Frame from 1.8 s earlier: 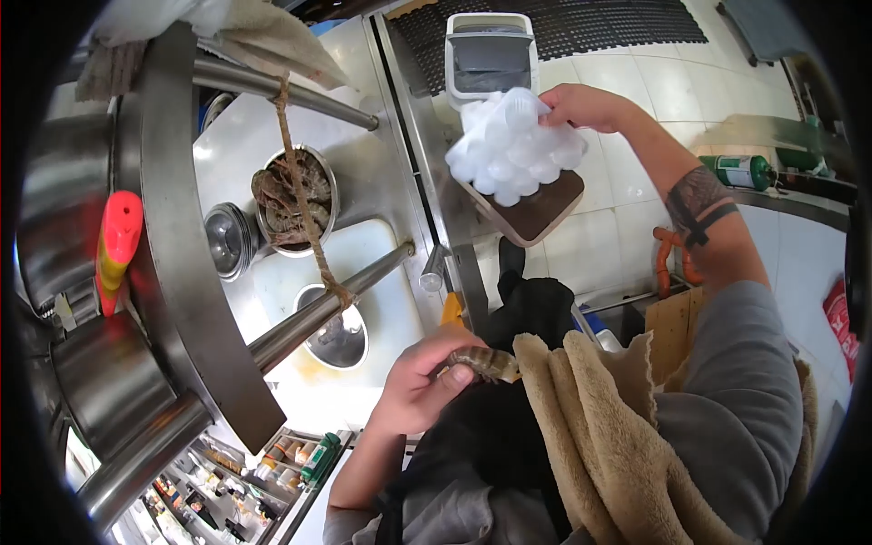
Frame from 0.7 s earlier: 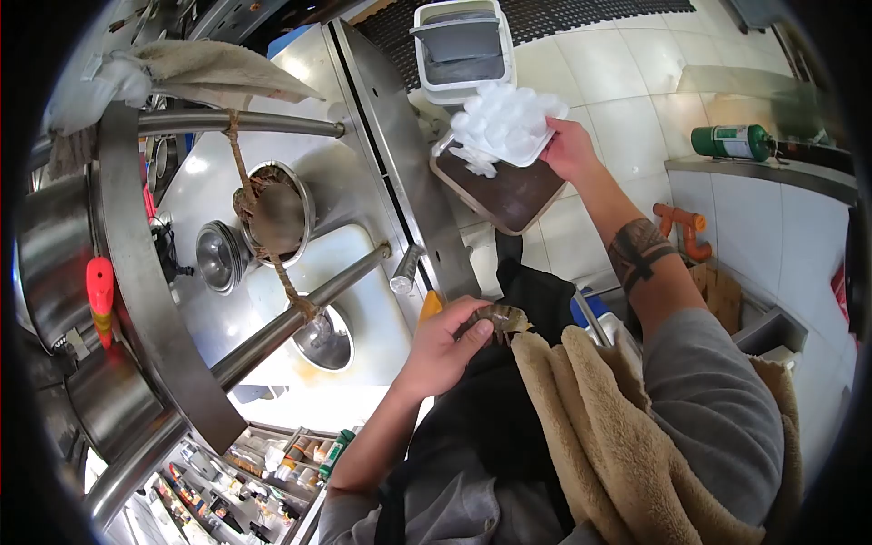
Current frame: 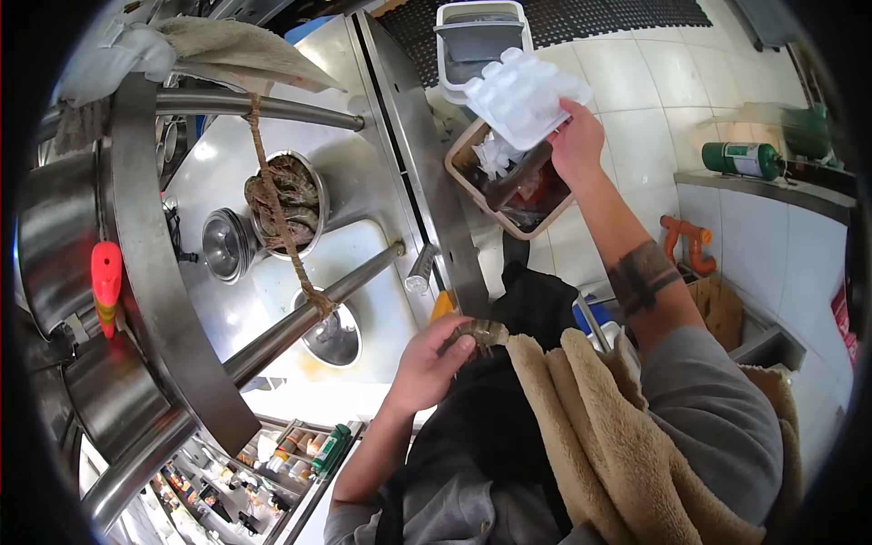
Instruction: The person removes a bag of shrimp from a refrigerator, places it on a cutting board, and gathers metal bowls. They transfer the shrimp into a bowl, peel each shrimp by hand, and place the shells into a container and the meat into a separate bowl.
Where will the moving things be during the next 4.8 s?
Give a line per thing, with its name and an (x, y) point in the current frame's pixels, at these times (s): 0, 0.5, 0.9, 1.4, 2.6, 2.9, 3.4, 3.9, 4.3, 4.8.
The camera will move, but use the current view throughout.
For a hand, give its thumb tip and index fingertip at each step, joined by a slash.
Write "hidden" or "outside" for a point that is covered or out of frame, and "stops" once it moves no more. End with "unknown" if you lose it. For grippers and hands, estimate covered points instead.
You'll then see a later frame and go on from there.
white plastic tray: (526, 98) (481, 64) (488, 72) stops
raw shrimp: (481, 332) (459, 336) (447, 327) (391, 411) (435, 373) (411, 346) (432, 308) (497, 282) (525, 264) (527, 268)
left hand: (471, 336)/(478, 324) (449, 344)/(458, 328) (438, 334)/(445, 314) (374, 406)/(391, 396) (416, 389)/(407, 376) (393, 358)/(378, 340) (399, 321)/(423, 343) (472, 270)/(482, 308) (511, 267)/(509, 309) (505, 277)/(499, 321)
right hand: (560, 94)/(553, 88) (491, 67)/(490, 69) (460, 350)/(466, 322) (393, 431)/(398, 410) (432, 338)/(432, 336) (468, 251)/(457, 242) (512, 155)/(515, 138) (502, 267)/(495, 257) (537, 249)/(527, 232) (537, 233)/(522, 233)

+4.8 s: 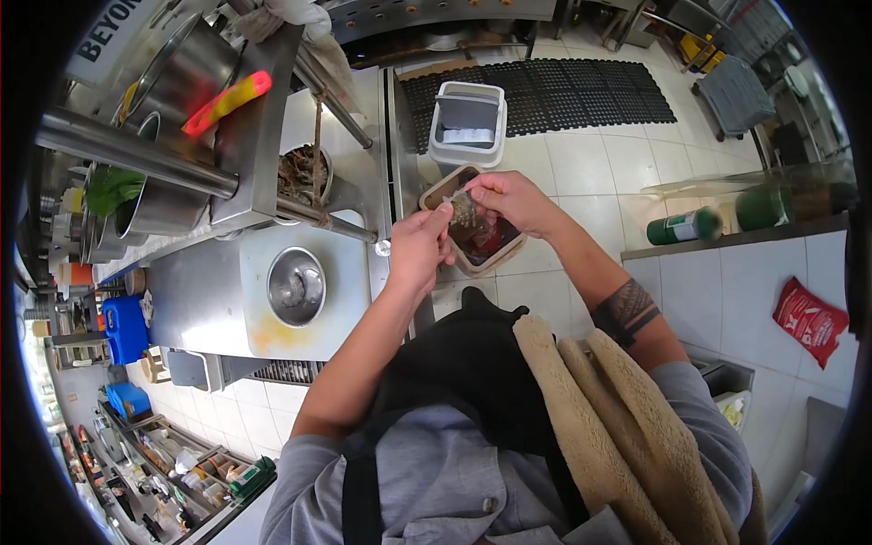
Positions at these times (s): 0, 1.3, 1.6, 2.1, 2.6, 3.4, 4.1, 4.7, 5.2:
raw shrimp: (463, 206) (450, 191) (377, 231) (263, 284) hidden hidden hidden hidden hidden
raw shrimp: hidden hidden hidden hidden hidden hidden (279, 190) (309, 307) (404, 236)
beige towel: (610, 433) (610, 433) (610, 433) (610, 433) (610, 433) (586, 544) outside (588, 427) (588, 427)
left hand: (449, 199)/(442, 229) (449, 183)/(438, 204) (353, 239)/(365, 258) (255, 293)/(253, 287) (286, 209)/(285, 194) (303, 201)/(299, 185) (282, 192)/(272, 183) (306, 306)/(311, 288) (396, 227)/(399, 206)
right hand: (472, 189)/(464, 194) (492, 202)/(493, 201) (487, 176)/(483, 172) (473, 201)/(474, 196) (418, 288)/(423, 278) outside outside (346, 332)/(344, 311) (405, 258)/(419, 238)

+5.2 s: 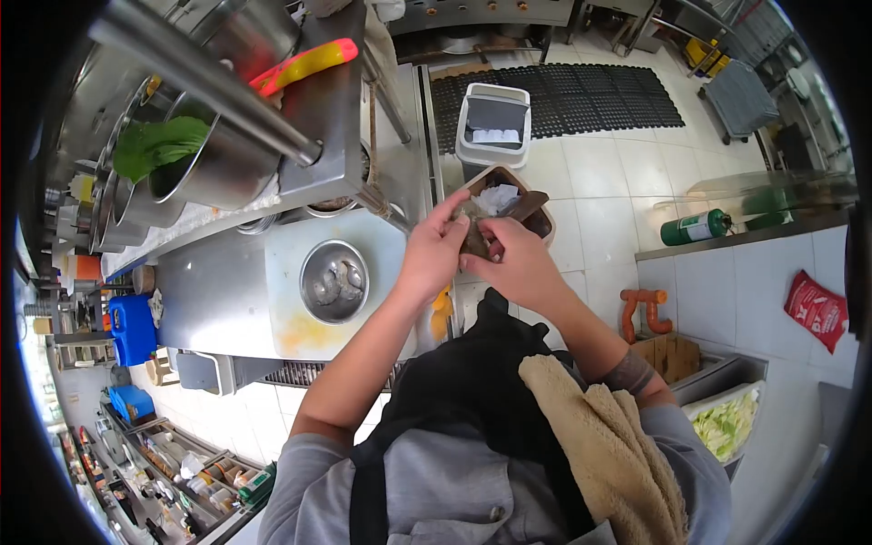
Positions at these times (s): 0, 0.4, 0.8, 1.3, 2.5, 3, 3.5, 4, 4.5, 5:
raw shrimp: (471, 225) (485, 223) (495, 216) (505, 186) (522, 201) (512, 195) (523, 197) (515, 207) (511, 215) (495, 200)
left hand: (464, 216)/(463, 196) (498, 224)/(491, 213) (490, 202)/(479, 196) (489, 172)/(501, 182) (508, 194)/(518, 204) (495, 193)/(508, 197) (515, 204)/(524, 202) (516, 208)/(516, 197) (503, 221)/(501, 195) (484, 199)/(486, 184)
right hand: (476, 246)/(487, 227) (499, 231)/(502, 239) (497, 212)/(505, 211) (505, 196)/(492, 175) (517, 203)/(503, 192) (513, 198)/(498, 186) (522, 202)/(508, 188) (518, 187)/(509, 186) (514, 176)/(505, 180) (505, 196)/(492, 200)

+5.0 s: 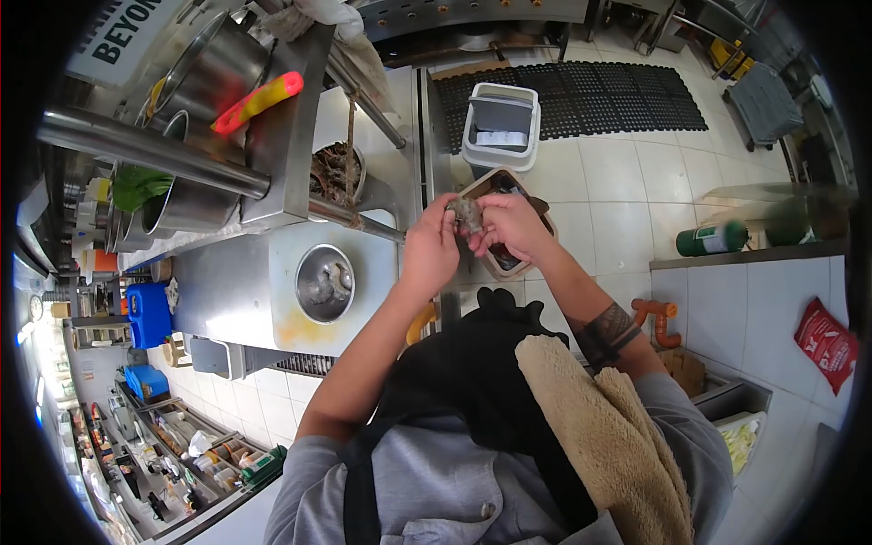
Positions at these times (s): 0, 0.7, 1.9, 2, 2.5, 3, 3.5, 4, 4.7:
raw shrimp: (466, 214) (465, 197) (488, 224) (490, 222) (500, 225) (449, 195) (467, 222) (494, 222) (510, 243)
left hand: (452, 214)/(456, 198) (451, 196)/(456, 183) (482, 203)/(483, 194) (484, 202)/(486, 195) (487, 226)/(493, 204) (436, 193)/(440, 186) (448, 204)/(452, 230) (479, 206)/(473, 239) (489, 228)/(472, 256)
right hand: (478, 210)/(465, 213) (510, 192)/(513, 184) (483, 231)/(475, 184) (485, 226)/(476, 187) (503, 202)/(489, 209) (506, 195)/(511, 190) (475, 198)/(463, 205) (504, 215)/(491, 208) (521, 238)/(507, 227)

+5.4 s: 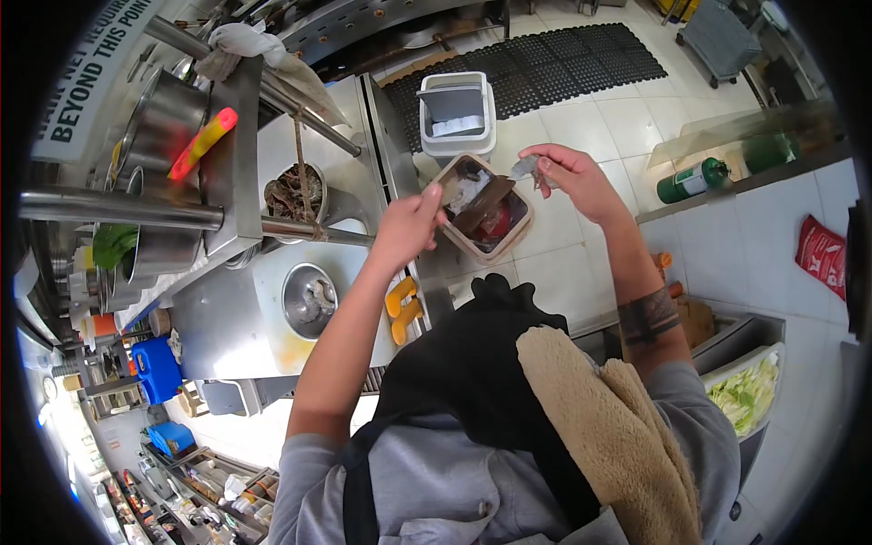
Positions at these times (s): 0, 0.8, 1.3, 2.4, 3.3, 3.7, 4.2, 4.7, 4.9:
raw shrimp: (525, 168) (475, 195) (490, 209) (348, 311) (307, 298) stops
raw shrimp: hidden hidden hidden hidden hidden (289, 235) (319, 295) (405, 287) (437, 258)
left hand: (435, 186)/(437, 217) (467, 206)/(464, 185) (452, 197)/(447, 173) (298, 346)/(300, 348) (302, 244)/(287, 222) (292, 236)/(288, 235) (317, 331)/(315, 319) (404, 278)/(390, 282) (432, 250)/(419, 250)
right hand: (540, 163)/(521, 159) (483, 208)/(470, 181) (496, 199)/(467, 199) (319, 322)/(321, 315) (349, 365)/(354, 355) (331, 348)/(335, 340) (323, 298)/(324, 299) (408, 287)/(409, 291) (434, 254)/(434, 262)

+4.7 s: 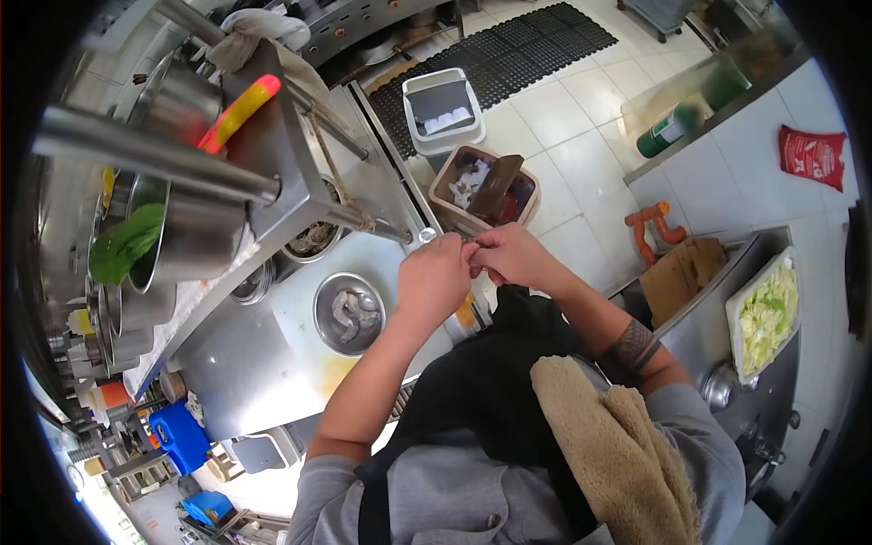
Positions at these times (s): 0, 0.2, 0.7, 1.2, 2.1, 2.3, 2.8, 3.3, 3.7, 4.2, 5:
raw shrimp: (471, 256) (488, 227) (483, 211) (480, 195) (430, 174) (452, 168) (497, 157) (496, 168) (468, 164) (479, 166) (463, 162)
left hand: (471, 245)/(456, 254) (484, 219)/(470, 221) (476, 204)/(465, 206) (475, 199)/(470, 199) (407, 170)/(426, 181) (429, 160)/(448, 171) (476, 148)/(496, 171) (490, 172)/(480, 172) (457, 165)/(453, 167) (477, 172)/(472, 173) (438, 161)/(452, 176)
right hand: (474, 256)/(473, 262) (483, 224)/(485, 233) (491, 212)/(496, 213) (499, 191)/(495, 187) (478, 150)/(470, 131) (475, 169)/(450, 148) (496, 166)/(483, 160) (487, 147)/(481, 154) (478, 150)/(466, 149) (481, 149)/(470, 153) (474, 147)/(474, 146)

